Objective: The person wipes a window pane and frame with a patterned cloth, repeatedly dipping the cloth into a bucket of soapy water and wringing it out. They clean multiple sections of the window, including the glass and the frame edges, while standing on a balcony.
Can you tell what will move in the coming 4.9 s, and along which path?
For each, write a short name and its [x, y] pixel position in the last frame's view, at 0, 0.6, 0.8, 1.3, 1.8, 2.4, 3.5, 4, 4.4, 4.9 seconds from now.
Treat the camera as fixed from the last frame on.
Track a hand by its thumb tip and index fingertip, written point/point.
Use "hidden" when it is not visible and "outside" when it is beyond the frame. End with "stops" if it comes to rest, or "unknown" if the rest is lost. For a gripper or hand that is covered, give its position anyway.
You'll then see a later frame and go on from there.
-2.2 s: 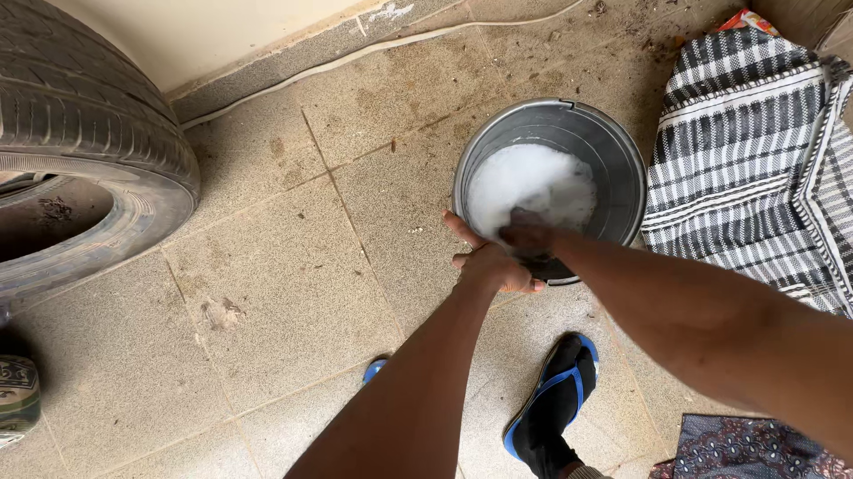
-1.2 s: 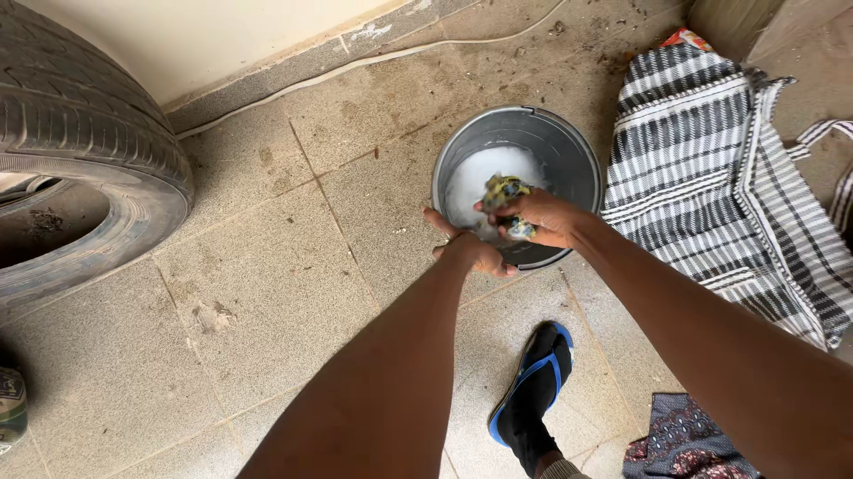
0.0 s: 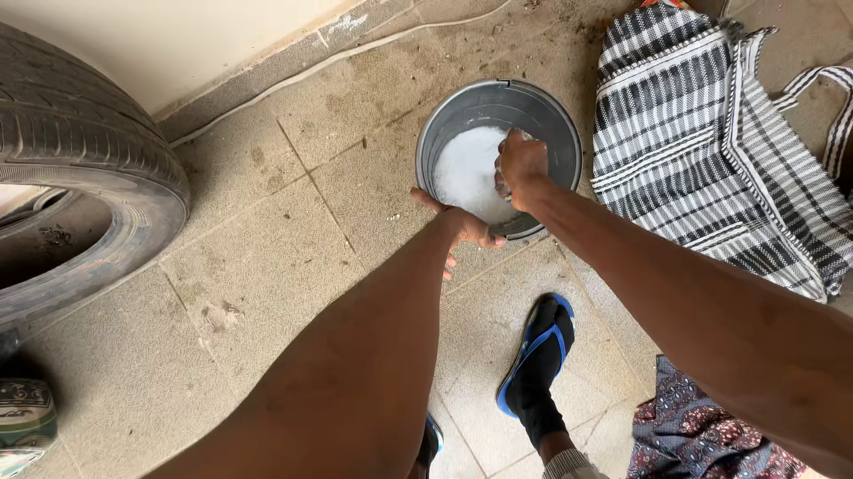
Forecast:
yellow and blue leopard-print cloth: [503, 177] [511, 180] [516, 165] hidden hidden hidden hidden hidden hidden hidden
left hand: [505, 245]/[478, 226] [473, 240]/[411, 202] [445, 190]/[406, 167] unknown
right hand: [513, 131]/[501, 154] [479, 120]/[495, 149] [515, 118]/[493, 126] unknown

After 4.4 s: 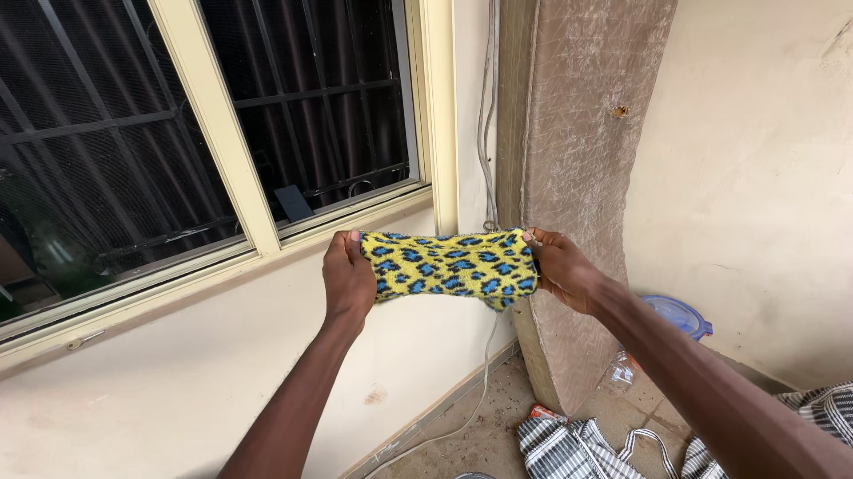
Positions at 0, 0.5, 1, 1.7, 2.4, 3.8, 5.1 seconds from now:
yellow and blue leopard-print cloth: [449, 267] [441, 290] [472, 346] [475, 348] [466, 349] [441, 308] [408, 70]
cream-framed glass window sash: [440, 117] [440, 117] [440, 117] [440, 117] [440, 117] [435, 147] [401, 70]
left hand: [353, 229]/[366, 252] [349, 253]/[369, 263] [421, 420]/[432, 439] [410, 345]/[392, 355] [425, 337]/[403, 358] [450, 251]/[434, 270] [363, 130]/[369, 191]
right hand: [528, 239]/[507, 250] [548, 253]/[482, 293] [469, 281]/[452, 309] [512, 295]/[504, 301] [502, 311]/[511, 308] [449, 295]/[433, 327] [405, 97]/[438, 48]

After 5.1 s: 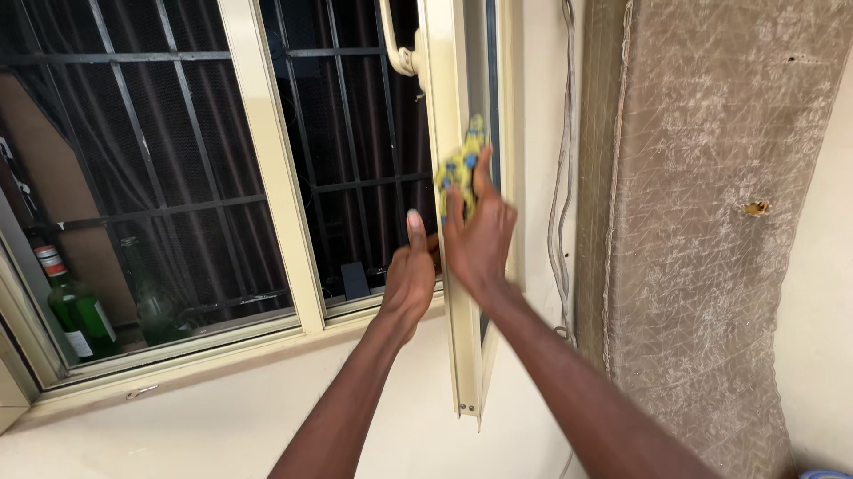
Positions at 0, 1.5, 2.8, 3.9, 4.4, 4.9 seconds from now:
yellow and blue leopard-print cloth: [461, 169] [420, 30] outside outside outside outside
cream-framed glass window sash: [467, 166] [442, 64] [388, 7] [397, 8] [394, 1] [368, 21]
left hand: [414, 221]/[423, 275] outside/[367, 29] [329, 44]/[302, 22] outside outside outside
right hand: [456, 193]/[492, 150] [446, 87]/[445, 3] outside outside outside outside

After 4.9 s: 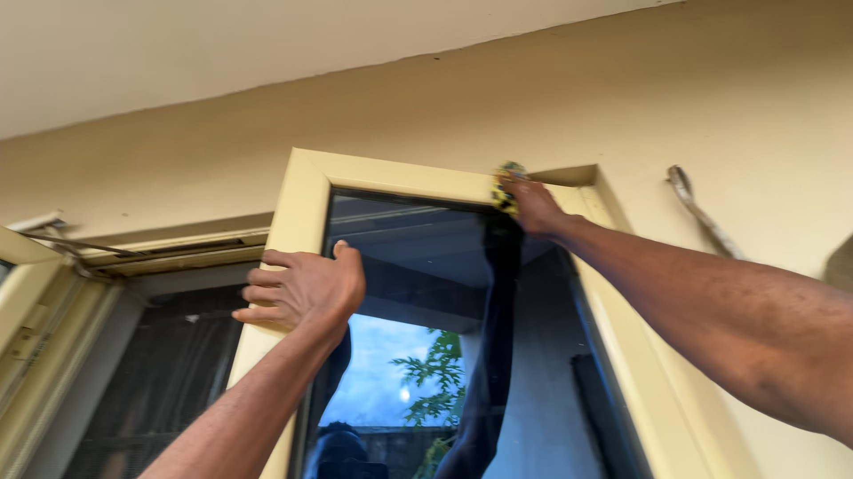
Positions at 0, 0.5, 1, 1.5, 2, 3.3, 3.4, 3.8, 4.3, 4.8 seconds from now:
yellow and blue leopard-print cloth: [508, 189] [622, 306] [578, 248] outside [661, 457] outside outside outside outside outside
cream-framed glass window sash: [453, 373] [445, 359] [438, 383] [424, 452] outside outside outside outside outside outside
left hand: [343, 250]/[263, 263] [463, 254]/[398, 228] [524, 317]/[475, 291] [560, 439]/[510, 396] outside outside outside outside outside outside
right hand: [517, 207]/[499, 178] [621, 328]/[615, 284] [567, 267]/[571, 224] outside/[645, 455] [653, 475]/[654, 425] outside outside unknown

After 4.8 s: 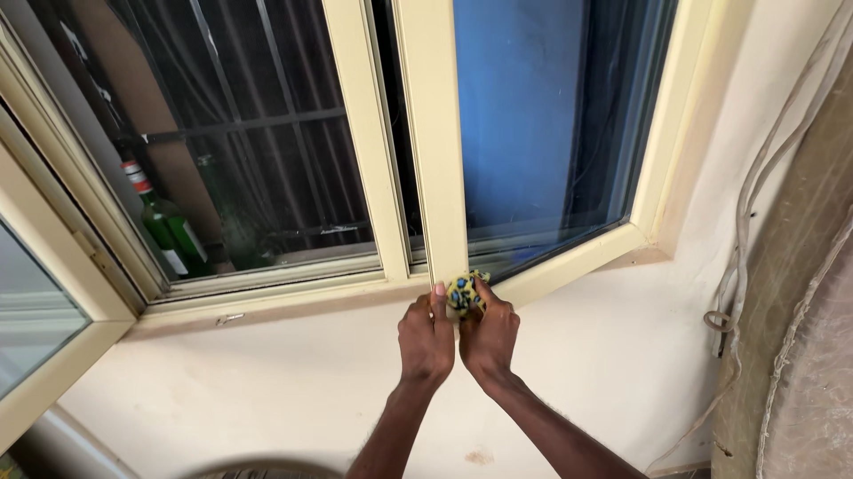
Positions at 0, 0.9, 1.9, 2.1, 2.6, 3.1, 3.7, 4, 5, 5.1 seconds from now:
yellow and blue leopard-print cloth: [465, 294] [554, 264] [615, 241] [591, 247] [602, 238] [593, 237] [471, 294] [468, 300] [600, 252] [612, 248]
cream-framed glass window sash: [553, 120] [557, 119] [528, 143] [528, 143] [518, 142] [539, 145] [551, 145] [545, 147] [540, 139] [535, 137]
left hand: [437, 286]/[445, 307] [448, 273]/[431, 306] [467, 287]/[406, 289] [468, 293]/[401, 289] [467, 298]/[403, 288] [455, 302]/[430, 295] [458, 306]/[432, 294] [462, 305]/[431, 299] [454, 301]/[419, 295] [454, 302]/[418, 294]
right hand: [475, 320]/[475, 282] [573, 284]/[545, 254] [632, 259]/[610, 229] [583, 269]/[592, 238] [615, 252]/[611, 219] [595, 251]/[597, 233] [488, 314]/[474, 275] [478, 319]/[463, 285] [620, 265]/[587, 242] [634, 262]/[606, 238]

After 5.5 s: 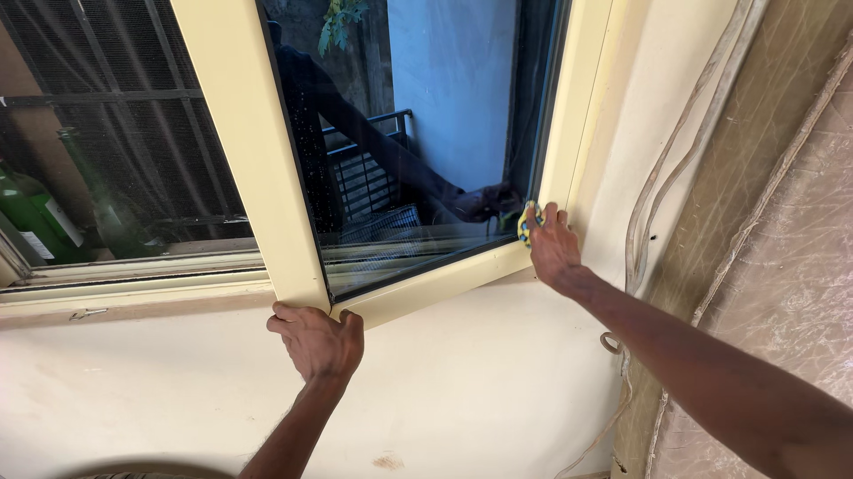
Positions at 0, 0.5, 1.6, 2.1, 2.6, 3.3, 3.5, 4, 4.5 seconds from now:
yellow and blue leopard-print cloth: [528, 228] [532, 212] [376, 109] outside [365, 213] [317, 101] [313, 130] outside outside
cream-framed glass window sash: [416, 133] [407, 85] outside outside outside outside outside outside outside
left hand: [350, 321]/[299, 311] [354, 318]/[289, 310] [376, 86]/[364, 110] outside outside outside outside outside outside
right hand: [544, 248]/[534, 209] [552, 229]/[539, 194] [402, 126]/[393, 131] outside [364, 200]/[361, 170] [309, 153]/[304, 93] [320, 147]/[341, 55] outside outside

